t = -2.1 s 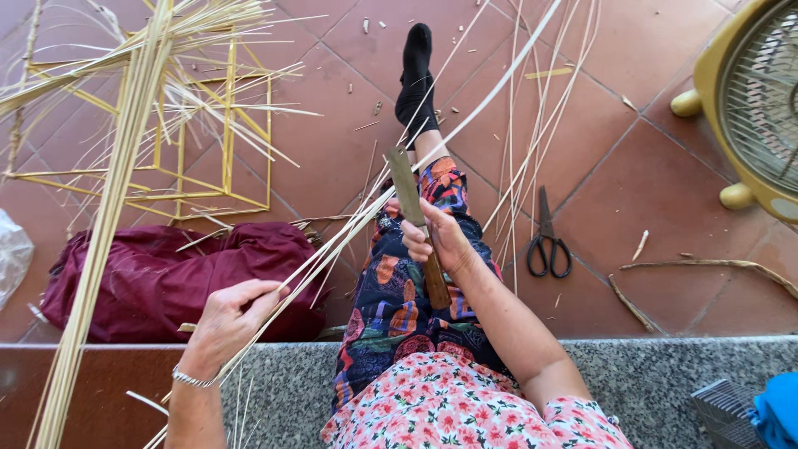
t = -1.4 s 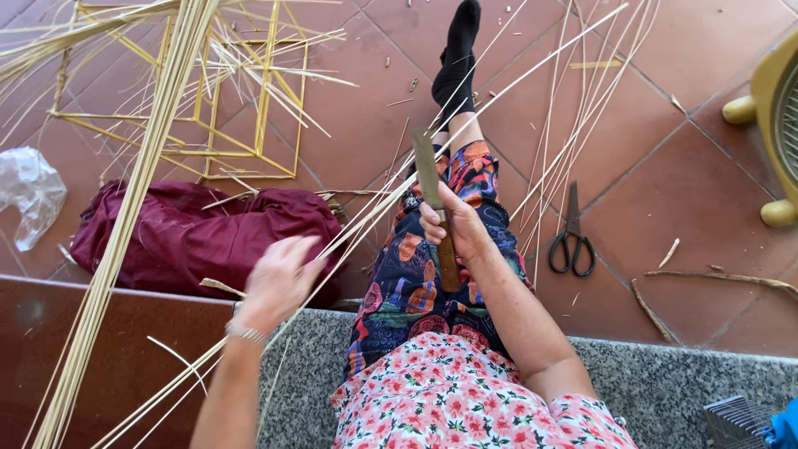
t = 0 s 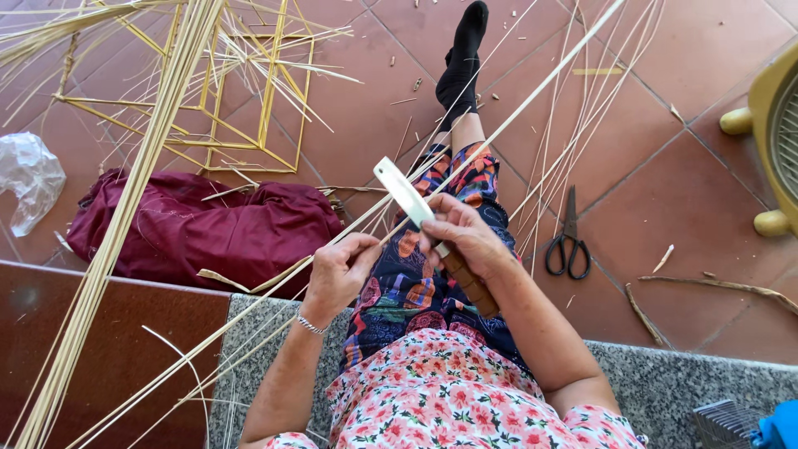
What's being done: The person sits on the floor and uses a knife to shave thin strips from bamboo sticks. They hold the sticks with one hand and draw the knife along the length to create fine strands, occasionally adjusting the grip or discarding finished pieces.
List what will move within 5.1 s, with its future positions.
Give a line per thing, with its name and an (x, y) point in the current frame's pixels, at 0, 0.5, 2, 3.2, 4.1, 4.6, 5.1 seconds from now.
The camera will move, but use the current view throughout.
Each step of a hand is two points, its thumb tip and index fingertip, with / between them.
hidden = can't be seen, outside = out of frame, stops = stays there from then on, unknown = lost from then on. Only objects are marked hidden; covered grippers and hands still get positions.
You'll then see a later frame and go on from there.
cleaver knife with wooden handle: (435, 237) (505, 191) (578, 154) (638, 168) (566, 188) (506, 254) (497, 249)
long flat bamboo strip: (399, 227) (432, 200) (479, 148) (462, 175) (447, 95) (460, 31) outside
left hand: (377, 248)/(378, 244) (336, 273)/(341, 268) (338, 226)/(345, 232) (305, 224)/(314, 225) (418, 118)/(428, 106) unknown
right hand: (426, 221)/(421, 210) (500, 170)/(497, 165) (581, 128)/(578, 110) (643, 144)/(636, 134) (568, 162)/(560, 158) (496, 193)/(489, 194) (504, 207)/(482, 216)

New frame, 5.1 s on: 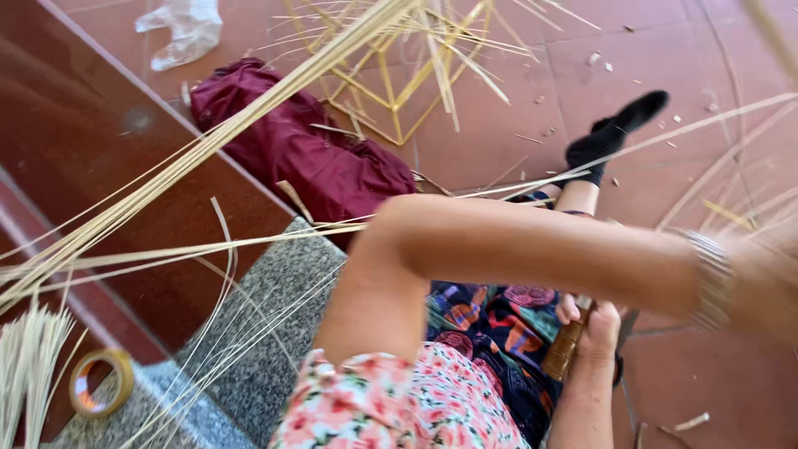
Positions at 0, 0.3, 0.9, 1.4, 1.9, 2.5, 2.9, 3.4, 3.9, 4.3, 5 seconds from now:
cleaver knife with wooden handle: (579, 312) (654, 315) (695, 324) (675, 324) (617, 304) (604, 318) (600, 317) (598, 317) (588, 312) (583, 307) (603, 311)
long flat bamboo strip: (771, 37) (543, 152) (417, 175) (458, 182) (424, 171) (412, 180) (414, 182) (416, 182) (408, 186) stops
left hand: (761, 192)/(778, 191) (512, 130)/(518, 134) (376, 161)/(381, 157) (410, 170)/(416, 159) (594, 258)/(589, 251) (578, 268)/(578, 263) (579, 270)/(573, 267) (576, 274)/(568, 267) (573, 272)/(564, 265) (568, 274)/(559, 273) (567, 270)/(553, 267)
right hand: (609, 278)/(581, 274) (698, 302)/(665, 269) (754, 333)/(720, 282) (727, 322)/(682, 276) (663, 295)/(620, 249) (640, 316)/(595, 264) (633, 317)/(590, 267) (630, 319)/(589, 267) (617, 318)/(582, 270) (613, 310)/(579, 279) (634, 312)/(581, 267)

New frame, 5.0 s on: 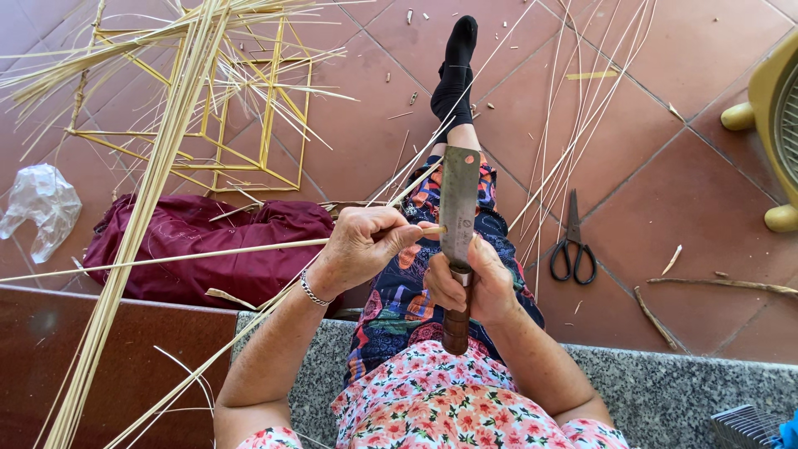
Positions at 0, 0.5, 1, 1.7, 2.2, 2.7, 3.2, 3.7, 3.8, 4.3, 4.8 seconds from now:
cleaver knife with wooden handle: (458, 252) (452, 248) (456, 261) (444, 259) (457, 246) (456, 247) (461, 240) (447, 231) (447, 227) (456, 214) (442, 240)
long flat bamboo strip: (224, 252) (226, 258) (221, 252) (218, 249) (228, 244) (231, 256) (239, 266) (229, 251) (228, 258) (230, 304) (287, 308)
left hand: (421, 232)/(413, 235) (420, 232)/(412, 235) (414, 238)/(417, 233) (417, 241)/(413, 247) (412, 239)/(407, 239) (420, 236)/(413, 241) (435, 230)/(424, 201) (446, 219)/(448, 209) (439, 215)/(437, 207) (370, 194)/(378, 190) (441, 196)/(445, 172)
right hand: (479, 238)/(422, 226) (475, 235)/(424, 225) (472, 234)/(419, 232) (467, 242)/(418, 234) (477, 240)/(422, 222) (483, 233)/(422, 227) (484, 222)/(427, 222) (467, 213)/(438, 233) (464, 202)/(440, 228) (475, 181)/(440, 191) (458, 208)/(434, 218)

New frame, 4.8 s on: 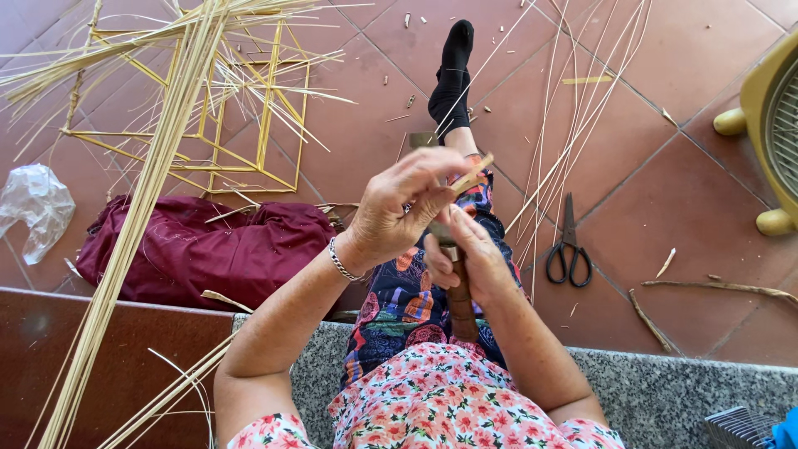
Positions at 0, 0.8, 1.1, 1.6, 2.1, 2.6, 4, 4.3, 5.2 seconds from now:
cleaver knife with wooden handle: (445, 239) (468, 254) (463, 253) (461, 253) (462, 248) (503, 236) (468, 246) (463, 246) (494, 228)
long flat bamboo strip: (293, 306) (338, 283) (338, 284) (339, 284) (363, 263) (384, 279) (397, 259) (433, 220) (444, 230)
thin bamboo strand: hidden hidden hidden hidden hidden hidden (403, 186) (379, 181) (332, 171)
left hand: (447, 195)/(450, 172) (432, 232)/(424, 242) (430, 234)/(422, 244) (431, 236)/(424, 245) (466, 216)/(452, 190) (488, 203)/(484, 200) (394, 192)/(394, 181) (440, 192)/(427, 152) (433, 198)/(437, 196)
right hand: (462, 208)/(437, 218) (478, 225)/(435, 227) (474, 229)/(438, 231) (471, 227)/(437, 234) (461, 221)/(445, 235) (507, 207)/(490, 217) (474, 216)/(451, 224) (463, 220)/(446, 223) (493, 200)/(475, 211)

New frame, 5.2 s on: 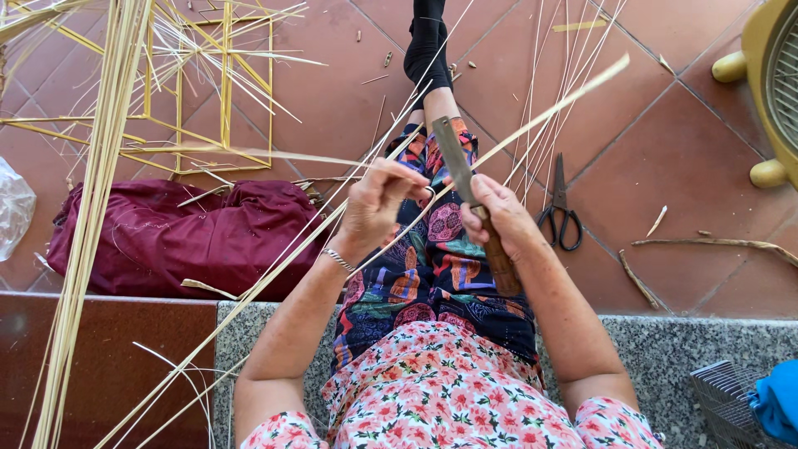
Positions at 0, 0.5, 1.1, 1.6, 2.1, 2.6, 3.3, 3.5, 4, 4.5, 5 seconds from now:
cleaver knife with wooden handle: (476, 207) (504, 184) (535, 172) (433, 232) (448, 227) (496, 192) (543, 171) (508, 185) (421, 242) (444, 216) (489, 193)
long flat bamboo strip: (424, 212) (417, 193) (416, 202) (422, 197) (436, 181) (453, 175) (479, 157) (478, 156) (479, 146) (487, 125) (515, 143)
thin bamboo strand: (299, 156) (202, 210) (202, 224) (205, 204) (423, 87) (176, 164) (144, 217) (151, 207) (162, 135) (197, 140) (171, 210)
left hand: (411, 179)/(415, 177) (296, 201)/(299, 198) (246, 211)/(252, 207) (323, 174)/(315, 156) (447, 169)/(433, 175) (333, 163)/(350, 180) (173, 191)/(211, 209) (232, 175)/(265, 191) (361, 165)/(341, 126) (393, 172)/(399, 179) (272, 195)/(292, 196)
right hand: (475, 177)/(456, 190) (510, 152)/(485, 160) (552, 140)/(515, 142) (431, 205)/(416, 213) (440, 195)/(429, 205) (496, 161)/(480, 172) (555, 141)/(527, 143) (520, 158)/(488, 159) (416, 215)/(407, 225) (440, 187)/(429, 199) (492, 162)/(470, 172)

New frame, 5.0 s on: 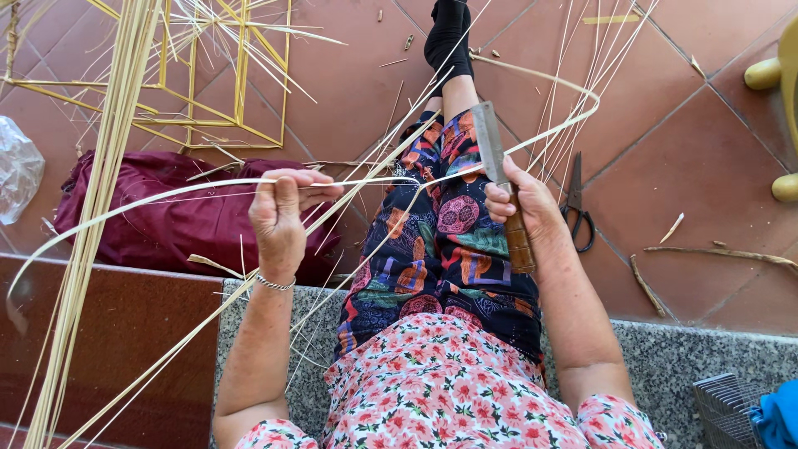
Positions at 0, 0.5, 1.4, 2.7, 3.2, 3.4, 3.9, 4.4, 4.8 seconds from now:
cleaver knife with wooden handle: (504, 188) (539, 183) (433, 238) (412, 246) (329, 330) (327, 316) (321, 281) (370, 212) (376, 176)
long flat bamboo strip: (536, 138) (551, 148) (495, 135) (457, 159) (453, 175) (463, 174) (419, 144) (388, 150) (371, 127)
thin bamboo strand: (187, 188) (165, 205) (199, 108) hidden (590, 212) (550, 182) (465, 119) (338, 279) (352, 278)
left hand: (287, 178)/(306, 181) (206, 195)/(232, 197) (401, 118)/(410, 105) (362, 231)/(361, 230) (289, 321)/(281, 309) (273, 338)/(266, 330) (299, 285)/(279, 275) (299, 249)/(280, 252) (297, 231)/(287, 232)
right hand: (509, 156)/(486, 166) (547, 153)/(520, 165) (428, 208)/(411, 217) (410, 220)/(374, 225) (377, 278)/(352, 293) (373, 271)/(345, 283) (355, 267)/(321, 279) (375, 195)/(346, 210) (379, 152)/(353, 162)

